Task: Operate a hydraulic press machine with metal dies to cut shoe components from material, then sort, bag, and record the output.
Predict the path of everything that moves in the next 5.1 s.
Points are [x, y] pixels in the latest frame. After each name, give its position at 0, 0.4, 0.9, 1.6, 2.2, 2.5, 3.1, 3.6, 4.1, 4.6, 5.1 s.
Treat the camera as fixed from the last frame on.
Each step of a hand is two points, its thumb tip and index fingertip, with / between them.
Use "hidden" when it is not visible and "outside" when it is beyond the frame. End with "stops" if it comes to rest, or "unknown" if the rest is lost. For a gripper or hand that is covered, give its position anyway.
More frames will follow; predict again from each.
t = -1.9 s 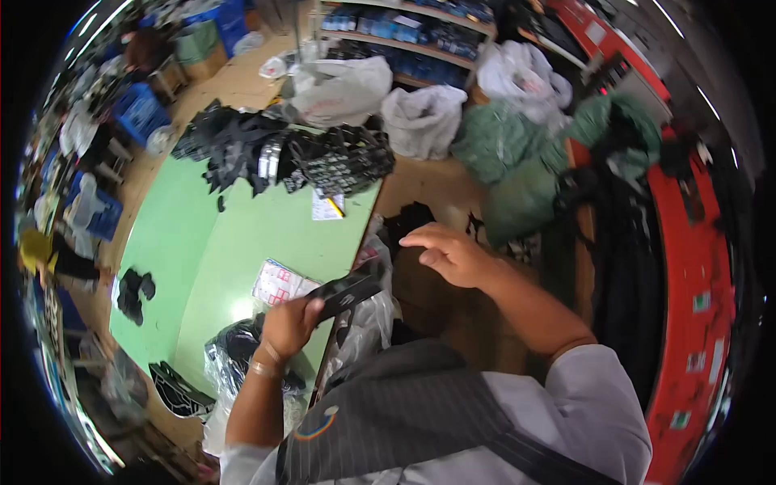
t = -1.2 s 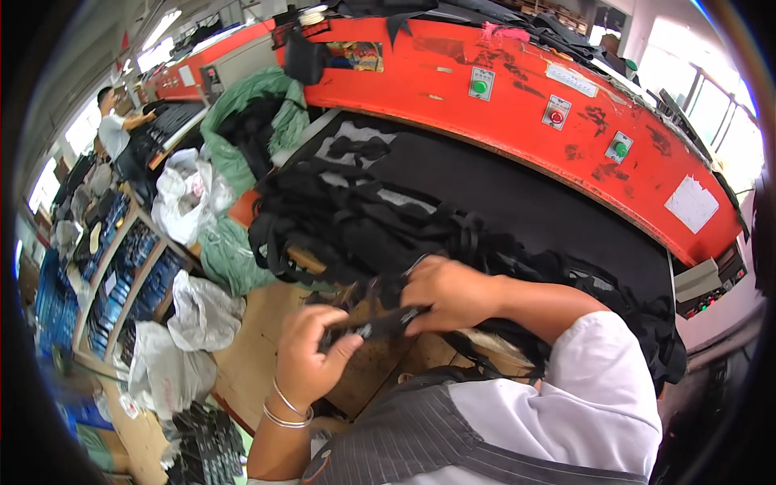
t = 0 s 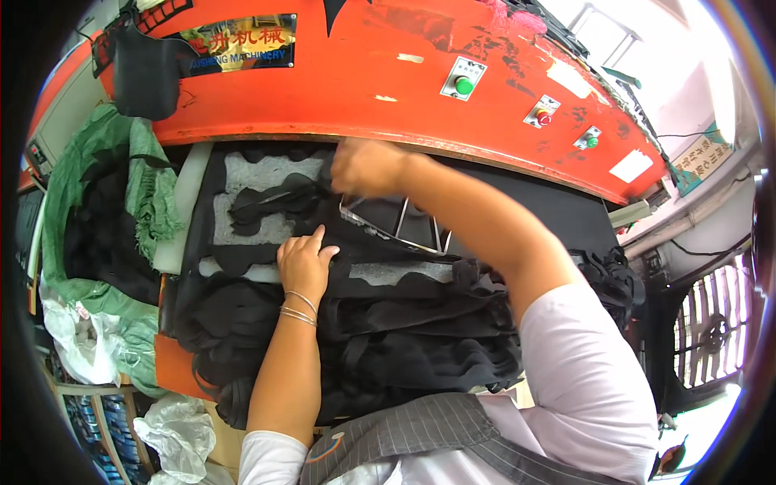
metal cutting die: [394, 221] [401, 207] [399, 206] [406, 159] [406, 159] [406, 159] [406, 159] [383, 203] [522, 155] [498, 221] [497, 219]
sliding press table with black fabric: [400, 279] [400, 279] [400, 279] [400, 279] [400, 279] [423, 228] [405, 235] [416, 274] stops
left hand: [334, 248]/[321, 228] [341, 251]/[323, 227] [326, 243]/[318, 234] [318, 196]/[306, 180] [472, 117]/[449, 128] [417, 294]/[411, 265] [410, 320]/[407, 302] [341, 231]/[334, 231] [372, 232]/[365, 210] [442, 255]/[437, 243] [444, 253]/[434, 242]
right hand: [350, 188]/[346, 184] [449, 202]/[456, 207] [438, 243]/[447, 206] [457, 186]/[479, 155] [593, 142]/[604, 139] [457, 285]/[455, 269] [456, 319]/[447, 302] [399, 242]/[400, 222] [484, 169]/[481, 153] [492, 196]/[494, 188] [516, 253]/[525, 238]

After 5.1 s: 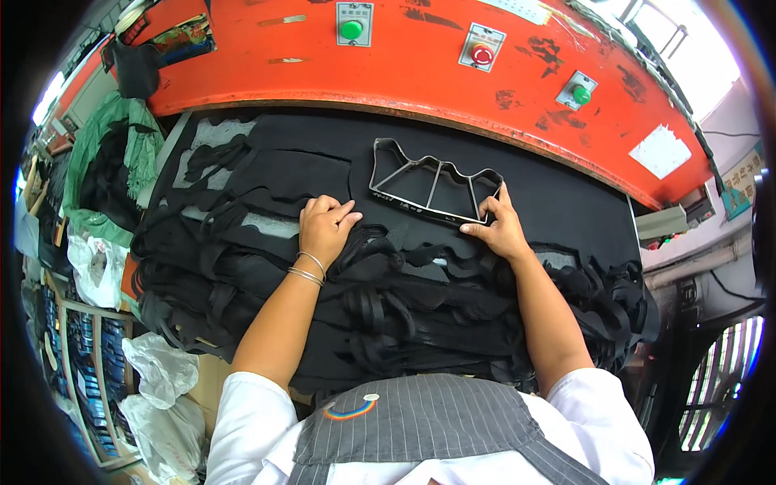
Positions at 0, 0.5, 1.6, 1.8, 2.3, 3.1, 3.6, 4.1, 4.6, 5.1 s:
metal cutting die: [436, 186] [423, 173] hidden hidden [428, 132] [418, 193] [515, 183] [513, 204] [519, 201] [525, 180]
sliding press table with black fabric: [388, 249] [388, 249] [411, 207] [423, 202] [410, 212] [429, 251] stops
left hand: [359, 216]/[352, 203] [366, 195]/[361, 187] [412, 256]/[413, 226] [408, 250]/[414, 226] [402, 304]/[406, 272] [371, 177]/[353, 162] [467, 228]/[465, 214] [458, 231]/[465, 214] [471, 225]/[463, 219] [384, 82]/[380, 86]
right hand: [462, 232]/[482, 216] [460, 219]/[475, 199] [459, 234]/[477, 215] [462, 261]/[474, 242] [466, 304]/[472, 288] [374, 171]/[356, 152] [551, 178]/[562, 178] [553, 211]/[561, 211] [547, 242]/[562, 205] [569, 116]/[581, 107]

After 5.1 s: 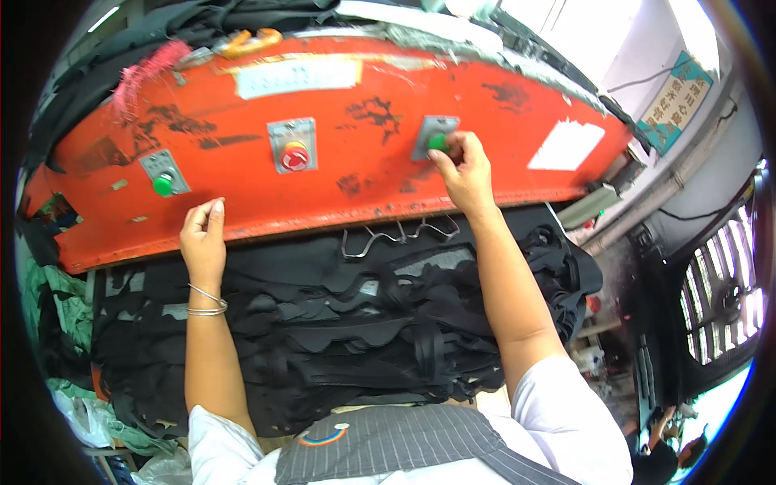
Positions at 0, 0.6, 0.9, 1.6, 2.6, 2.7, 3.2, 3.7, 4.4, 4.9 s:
metal cutting die: [400, 235] [400, 235] [400, 235] [400, 235] [424, 265] [463, 230] [484, 239] [491, 256] [497, 220] hidden
sliding press table with black fabric: [346, 309] [346, 309] [366, 274] [352, 284] [372, 294] stops
left hand: [217, 203]/[219, 202] [293, 252]/[284, 273] [392, 341]/[375, 337] [394, 387]/[378, 381] [384, 316]/[372, 304] [382, 309]/[372, 296] [464, 295]/[463, 284] [460, 285]/[452, 279] [399, 210]/[366, 187] [133, 147]/[101, 175]
right hand: [432, 155]/[448, 138] [440, 192]/[454, 181] [507, 247]/[517, 231] [571, 366]/[572, 358] [415, 231]/[406, 218] [491, 187]/[491, 161] [518, 256]/[532, 238] [518, 275]/[527, 262] [521, 222]/[531, 193] [416, 144]/[428, 138]

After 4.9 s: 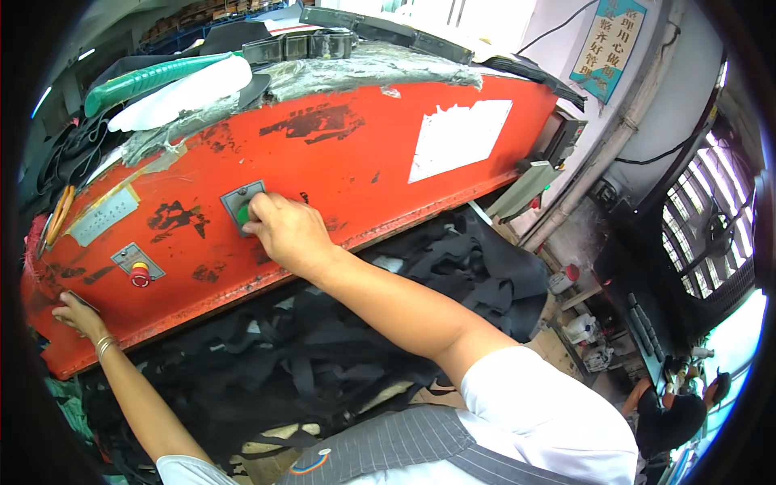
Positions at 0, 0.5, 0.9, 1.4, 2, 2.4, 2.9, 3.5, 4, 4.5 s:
metal cutting die: hidden hidden hidden [420, 292] [427, 297] [587, 225] [204, 443] [159, 409] [168, 397] [135, 364]
sliding press table with black fabric: [333, 339] [322, 321] [320, 315] [284, 360] stops
left hand: [64, 292]/[54, 315] [366, 406]/[357, 391] [364, 399]/[350, 386] [384, 331]/[377, 329] [422, 322]/[403, 310] [375, 339]/[356, 317] [135, 389]/[133, 385] [146, 401]/[139, 391] [142, 393]/[138, 384] [144, 394]/[137, 386]
right hand: [253, 227]/[261, 216] [385, 391]/[384, 366] [379, 376]/[374, 365] [419, 330]/[414, 311] [453, 326]/[438, 319] [558, 244]/[536, 226] [192, 436]/[194, 430] [141, 388]/[149, 388] [195, 410]/[179, 399] [161, 372]/[150, 365]

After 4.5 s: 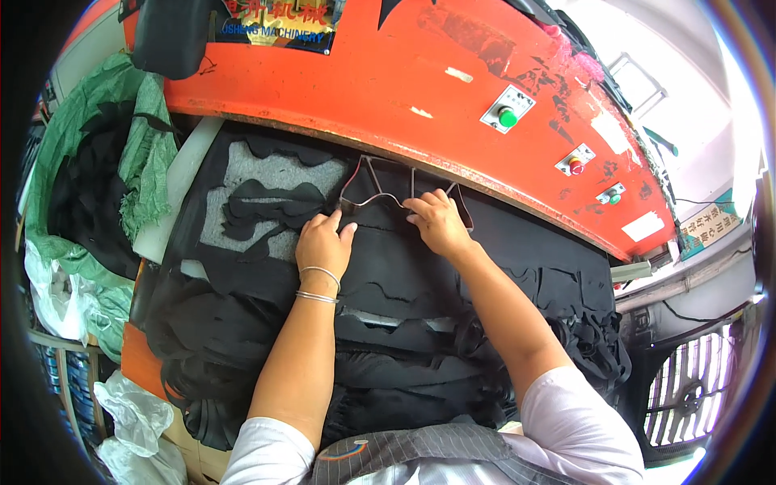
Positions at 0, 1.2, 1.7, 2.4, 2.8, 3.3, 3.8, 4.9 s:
metal cutting die: [403, 192] hidden hidden hidden [430, 188] [406, 203] [408, 190] outside
sliding press table with black fabric: [382, 297] [382, 297] [382, 297] [429, 274] [442, 303] stops
left hand: [352, 227]/[336, 211] [462, 162]/[457, 151] [469, 306]/[450, 311] [406, 372]/[414, 362] [377, 220]/[371, 217] [353, 216]/[348, 215] [391, 199]/[389, 195] outside
right hand: [413, 221]/[406, 206] [621, 195]/[623, 200] [565, 242]/[580, 219] [435, 366]/[435, 359] [486, 256]/[482, 248] [444, 240]/[447, 239] [419, 236]/[424, 220] outside

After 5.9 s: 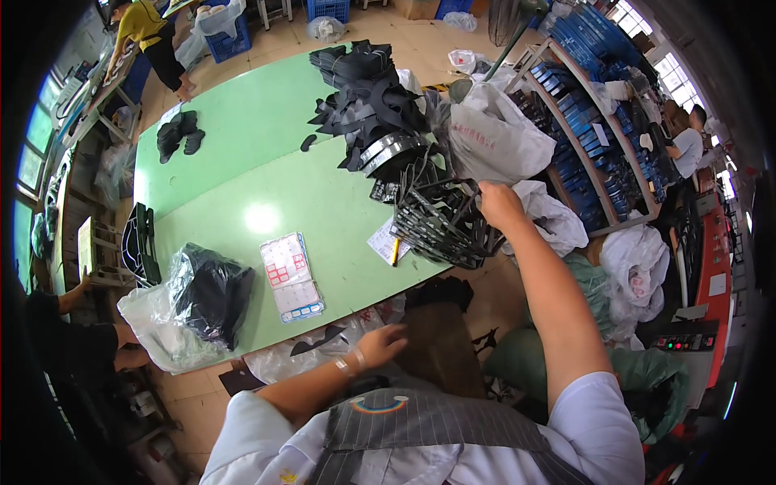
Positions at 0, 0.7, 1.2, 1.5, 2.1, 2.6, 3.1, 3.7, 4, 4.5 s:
metal cutting die: [443, 212] [454, 223] stops
clear plastic bag: hidden [334, 340] [419, 280] [422, 282] [514, 383] [540, 405] [558, 415] [553, 403] [535, 385] [529, 381]
left hand: [404, 344]/[403, 327] [332, 350]/[332, 347] [407, 295]/[406, 290] [407, 303]/[406, 303] [466, 391]/[471, 387] [543, 328]/[544, 325] [539, 416]/[535, 411] [563, 377]/[562, 379] [547, 365]/[540, 366] [537, 415]/[532, 414]
right hand: [486, 194]/[484, 192] [507, 197]/[512, 182] [428, 400]/[431, 394] [395, 421]/[395, 419] [512, 408]/[519, 397] [545, 450]/[546, 435] [551, 428]/[561, 420] [542, 412]/[547, 404] [524, 386]/[541, 380] [509, 386]/[509, 374]

